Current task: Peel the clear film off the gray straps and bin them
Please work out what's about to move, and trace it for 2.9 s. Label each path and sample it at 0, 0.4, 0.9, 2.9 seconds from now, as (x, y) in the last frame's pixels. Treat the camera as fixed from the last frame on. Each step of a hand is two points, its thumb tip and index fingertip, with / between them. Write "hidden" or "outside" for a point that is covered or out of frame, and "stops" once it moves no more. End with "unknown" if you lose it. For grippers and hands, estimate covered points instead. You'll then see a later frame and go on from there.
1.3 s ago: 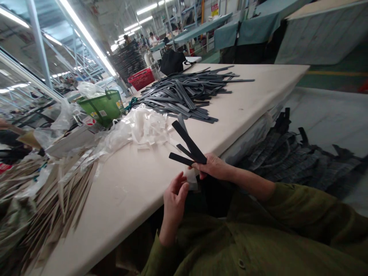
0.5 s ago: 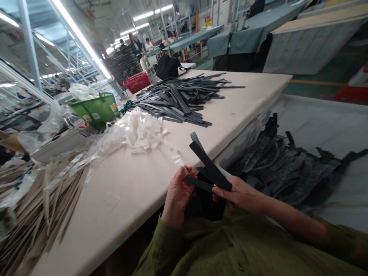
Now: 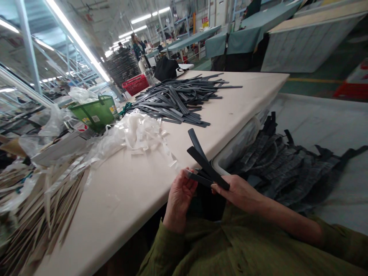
bunch of gray straps: (210, 169) (221, 175) (242, 182) (259, 191)
gray strap: (201, 180) (206, 185) (215, 191) (213, 190)
clear film sleeve: (171, 158) (171, 166) (166, 172) (184, 175)
left hand: (183, 170)/(186, 170) (194, 176)/(194, 177) (206, 186)/(209, 186) (229, 198)/(232, 197)
right hand: (213, 184)/(217, 194) (222, 190)/(233, 201) (242, 203)/(254, 212) (257, 210)/(273, 216)

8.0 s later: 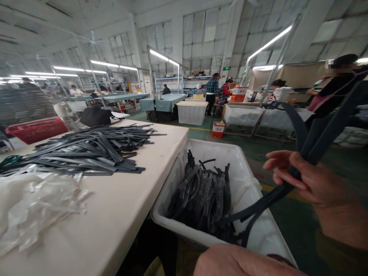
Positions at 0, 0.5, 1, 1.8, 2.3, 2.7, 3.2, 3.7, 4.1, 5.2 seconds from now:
bunch of gray straps: (317, 142) (190, 194) (160, 211) (124, 264) (132, 260) (137, 244) (144, 226) (155, 200) (151, 203) (90, 222)
gray strap: hidden hidden hidden hidden hidden outside (131, 247) (145, 206) (141, 207) (74, 245)
clear film sleeve: hidden hidden hidden hidden hidden hidden hidden (14, 223) (50, 230) (94, 255)
right hand: (284, 153)/(266, 157) (188, 211)/(177, 236) (160, 234)/(153, 268) outside outside unknown

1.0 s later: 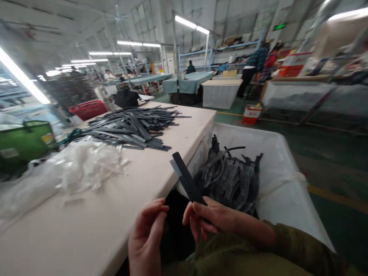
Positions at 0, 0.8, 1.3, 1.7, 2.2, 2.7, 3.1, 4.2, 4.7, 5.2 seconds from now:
bunch of gray straps: (190, 185) (158, 217) (163, 216) (167, 207) (172, 195) (181, 176) (178, 178) (133, 182) (157, 177) (179, 196)
gray strap: hidden hidden hidden (156, 226) (163, 207) (173, 179) (170, 180) (124, 196) (144, 188) (167, 210)
clear film sleeve: hidden hidden hidden hidden hidden (86, 174) (107, 182) (137, 205) (122, 196) (127, 193)
left hand: (165, 214)/(162, 210) (156, 228)/(155, 237) (161, 236)/(159, 241) (148, 231)/(148, 232) (145, 207)/(149, 211) (102, 188)/(104, 189) (114, 208)/(117, 208) (130, 209)/(145, 213) (138, 204)/(141, 210) (141, 201)/(146, 203)
right hand: (192, 203)/(183, 226) (168, 234)/(169, 249) (168, 243)/(173, 246) unknown

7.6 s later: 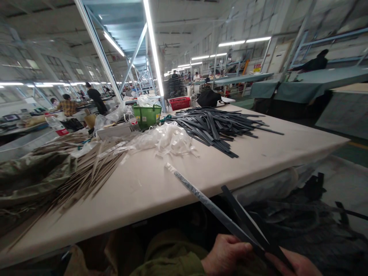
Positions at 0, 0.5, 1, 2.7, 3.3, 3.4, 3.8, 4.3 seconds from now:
bunch of gray straps: hidden hidden (246, 217) (328, 237) (297, 189) (300, 191) (300, 199) outside
gray strap: (221, 217) (217, 215) (210, 202) (224, 262) (247, 264) (249, 266) (257, 249) (322, 242)
clear film sleeve: (193, 189) (190, 191) (191, 186) (224, 262) (247, 264) (249, 266) (257, 249) (312, 246)
left hand: (254, 246)/(256, 252) (251, 244)/(251, 252) (242, 230)/(245, 235) (199, 185)/(200, 182) (245, 242)/(247, 242) (248, 246)/(249, 248) (263, 239)/(263, 236) (274, 262)/(273, 260)

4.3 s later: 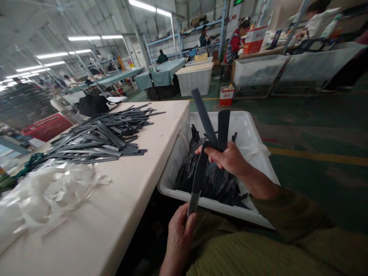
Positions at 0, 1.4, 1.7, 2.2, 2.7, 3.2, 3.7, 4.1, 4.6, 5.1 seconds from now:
bunch of gray straps: (215, 133) (177, 162) (156, 207) (163, 185) (167, 177) (151, 185) (112, 230) (108, 237) (171, 219) (162, 218)
gray strap: hidden hidden hidden (154, 188) (161, 179) (143, 192) (101, 245) (103, 239) (156, 231) (149, 231)
clear film sleeve: hidden hidden hidden hidden (47, 214) (81, 228) (75, 244) (72, 254) (76, 252) (78, 257)
left hand: (194, 213)/(195, 208) (172, 226)/(171, 218) (142, 221)/(151, 208) (112, 209)/(114, 202) (65, 215)/(67, 219) (104, 241)/(104, 243) (121, 252)/(121, 260) (133, 241)/(140, 238) (115, 236)/(125, 234) (122, 236)/(129, 235)
right hand: (204, 146)/(200, 150) (180, 171)/(181, 175) (163, 216)/(176, 226) (156, 197)/(160, 205) (164, 186)/(167, 192) (148, 199)/(152, 207) (109, 246)/(120, 250) (115, 240)/(124, 245) (162, 232)/(177, 244) (159, 231)/(174, 240)

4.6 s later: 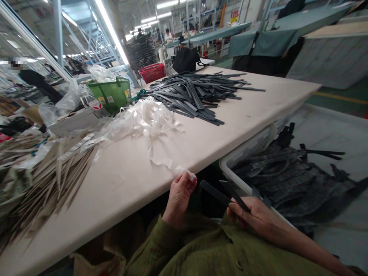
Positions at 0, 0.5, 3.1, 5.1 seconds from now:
bunch of gray straps: (237, 198) (224, 190) (240, 194) (319, 202)
gray strap: (216, 194) (209, 189) (197, 180) (209, 221)
clear film sleeve: (163, 162) (162, 165) (171, 166) (209, 221)
left hand: (188, 172)/(188, 175) (190, 175)/(190, 179) (228, 198)/(229, 197) (178, 158)/(179, 154)
right hand: (228, 201)/(230, 219) (221, 197)/(226, 213) (235, 200)/(241, 210) (299, 206)/(280, 219)

